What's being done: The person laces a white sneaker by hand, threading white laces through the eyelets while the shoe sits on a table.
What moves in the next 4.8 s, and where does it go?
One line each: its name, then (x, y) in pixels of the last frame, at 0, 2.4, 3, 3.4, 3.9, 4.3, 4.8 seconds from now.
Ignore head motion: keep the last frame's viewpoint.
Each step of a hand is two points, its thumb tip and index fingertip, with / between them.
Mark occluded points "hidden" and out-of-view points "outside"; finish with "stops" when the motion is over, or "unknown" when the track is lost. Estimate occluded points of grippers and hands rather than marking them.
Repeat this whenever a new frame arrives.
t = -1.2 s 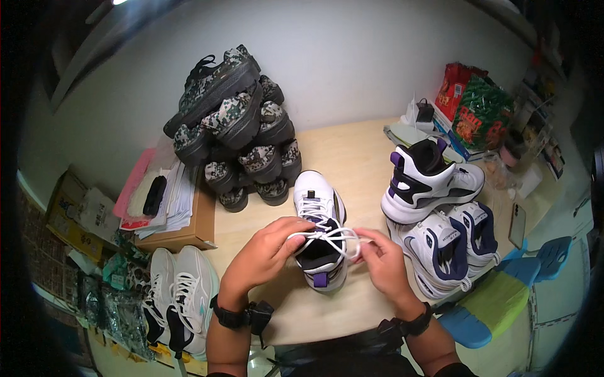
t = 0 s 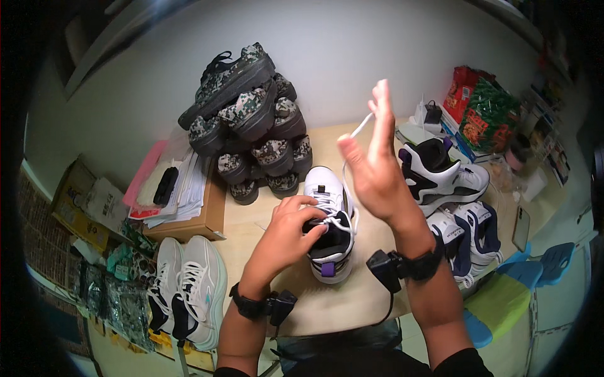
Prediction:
white and purple sneaker: (328, 224) (318, 228) (315, 236) (315, 240) (317, 239) (316, 241) (319, 244)
white shoelace: (338, 205) (317, 217) (312, 222) (313, 227) (314, 225) (313, 224) (318, 225)
left hand: (321, 227)/(321, 214) (315, 234)/(311, 222) (313, 242)/(310, 235) (309, 249)/(311, 238) (308, 236)/(307, 229) (304, 229)/(308, 229) (300, 230)/(305, 231)
right hand: (344, 136)/(376, 86) (336, 227)/(335, 216) (328, 239)/(327, 236) (332, 243)/(329, 235) (331, 238)/(330, 225) (330, 238)/(331, 230) (330, 231)/(329, 234)

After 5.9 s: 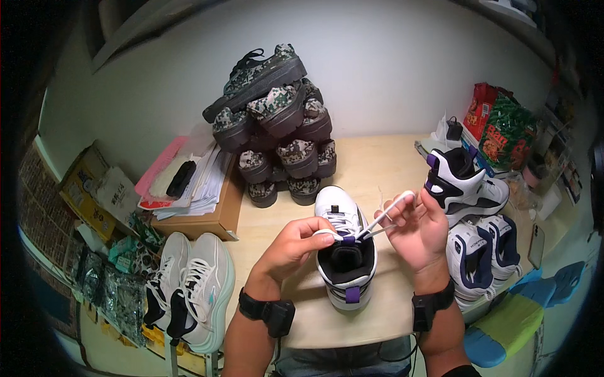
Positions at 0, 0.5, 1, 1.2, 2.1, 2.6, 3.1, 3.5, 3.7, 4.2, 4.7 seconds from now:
white and purple sneaker: (344, 247) (341, 248) (333, 247) (332, 245) (334, 236) (335, 239) stops
white shoelace: (354, 228) (359, 232) (331, 236) (331, 232) (337, 230) (327, 226) (331, 227) (349, 231) (340, 227) stops
left hand: (331, 235)/(332, 238) (325, 222)/(324, 234) (230, 190)/(238, 196) (214, 191)/(217, 186) (300, 266)/(297, 248) (284, 223)/(286, 212) (291, 222)/(293, 210) (304, 223)/(293, 213) (308, 220)/(295, 212) (307, 217)/(295, 209) (305, 215)/(294, 208)
right hand: (421, 185)/(412, 197) (429, 189)/(407, 174) (366, 222)/(350, 231) (354, 230)/(339, 236) (343, 317)/(329, 311) (340, 247)/(334, 232) (338, 240)/(343, 239) (380, 218)/(380, 234) (342, 242)/(355, 242) (375, 233)/(378, 240) (357, 233)/(362, 235)

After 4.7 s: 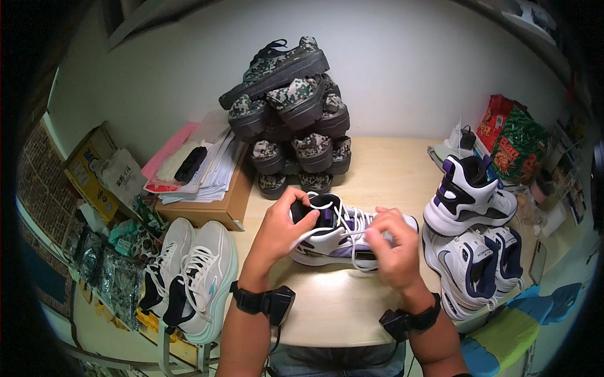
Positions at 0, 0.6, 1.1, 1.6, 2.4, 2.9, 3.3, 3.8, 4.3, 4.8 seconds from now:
white and purple sneaker: (347, 238) (349, 237) (348, 239) (352, 248) stops
white shoelace: (353, 228) (365, 226) (347, 229) (356, 236) (354, 241) (365, 235) (355, 244) (365, 239) (369, 240) (353, 246)
left hand: (315, 211)/(305, 203) (309, 213)/(306, 201) (306, 218)/(306, 206) (312, 218)/(314, 208) (313, 217)/(313, 207) (315, 220)/(313, 209) (313, 233)/(314, 216) stops
right hand: (367, 232)/(372, 235) (429, 198)/(423, 207) (349, 215)/(354, 205) (370, 214)/(359, 204) (355, 214)/(350, 202) (383, 194)/(381, 189) (358, 218)/(349, 202) (383, 197)/(381, 184) (407, 187)/(400, 186) (354, 222)/(348, 204)

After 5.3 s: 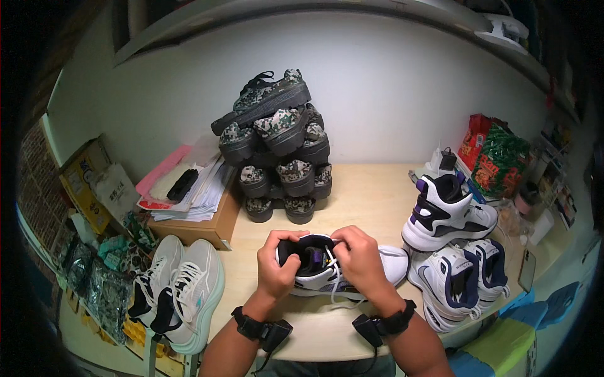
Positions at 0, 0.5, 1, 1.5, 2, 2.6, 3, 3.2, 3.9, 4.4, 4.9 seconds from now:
white and purple sneaker: (338, 269) (339, 269) (341, 269) (339, 269) (341, 269) (342, 268) (340, 269) (341, 268) (333, 268) (323, 259) (322, 259)
white shoelace: (335, 269) (342, 260) (343, 256) (342, 255) (341, 257) (346, 252) (348, 252) (341, 255) (353, 251) (329, 234) (329, 237)
left hand: (295, 256)/(296, 238) (297, 254)/(299, 236) (297, 253)/(299, 235) (297, 254)/(299, 236) (298, 254)/(299, 236) (298, 253)/(300, 235) (298, 253)/(300, 235) (299, 253)/(301, 235) (291, 250)/(293, 236) (280, 243)/(279, 229) (280, 243)/(279, 228)
right hand: (340, 242)/(334, 236) (358, 231)/(351, 226) (356, 232)/(351, 225) (350, 232)/(345, 227) (343, 242)/(335, 227) (356, 227)/(350, 218) (368, 222)/(362, 216) (350, 232)/(342, 223) (395, 211)/(389, 201) (322, 267)/(325, 257) (332, 261)/(335, 255)

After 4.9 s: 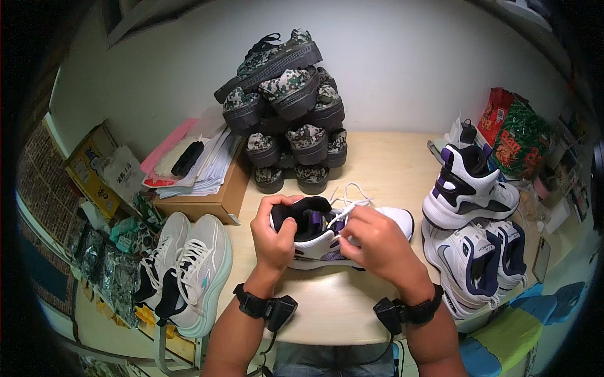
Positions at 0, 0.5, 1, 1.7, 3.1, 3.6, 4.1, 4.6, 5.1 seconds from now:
white shoelace: (343, 209) (344, 212) (341, 211) (345, 215) (345, 224) (344, 219) (352, 224) (349, 222) (344, 235)
left hand: (291, 216)/(290, 199) (290, 213)/(292, 199) (324, 225)/(302, 218) (323, 220)/(307, 211) (321, 221)/(306, 210) (323, 221)/(307, 210) (322, 222)/(307, 210) (306, 214)/(302, 210) (329, 213)/(336, 192)
right hand: (346, 236)/(351, 229) (343, 242)/(349, 233) (342, 245)/(347, 239) (339, 232)/(352, 211) (353, 217)/(358, 215) (352, 225)/(359, 213) (369, 223)/(372, 228) (353, 232)/(350, 218) (346, 239)/(347, 223)

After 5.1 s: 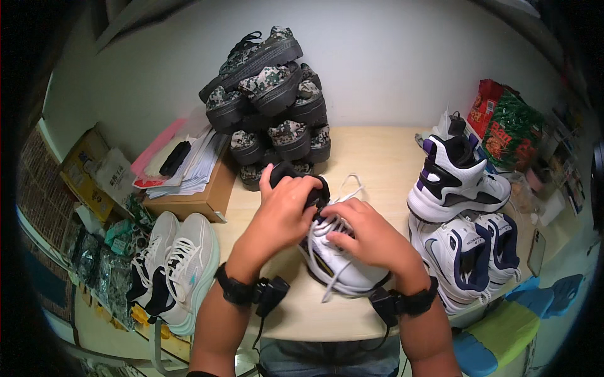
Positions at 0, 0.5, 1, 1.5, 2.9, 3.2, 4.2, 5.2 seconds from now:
white shoelace: (328, 229) (324, 236) (327, 240) (330, 229) (338, 237) (330, 241) (337, 236) (326, 241)
left hand: (313, 207)/(319, 186) (312, 203)/(316, 177) (320, 201)/(324, 176) (317, 199)/(323, 174) (308, 201)/(310, 176) (312, 201)/(317, 180) (315, 201)/(319, 177) (312, 219)/(308, 217)
right hand: (331, 233)/(331, 217) (334, 226)/(337, 213) (344, 218)/(344, 212) (399, 180)/(399, 209) (369, 186)/(377, 181) (347, 209)/(360, 205) (387, 176)/(388, 190) (346, 209)/(348, 199)

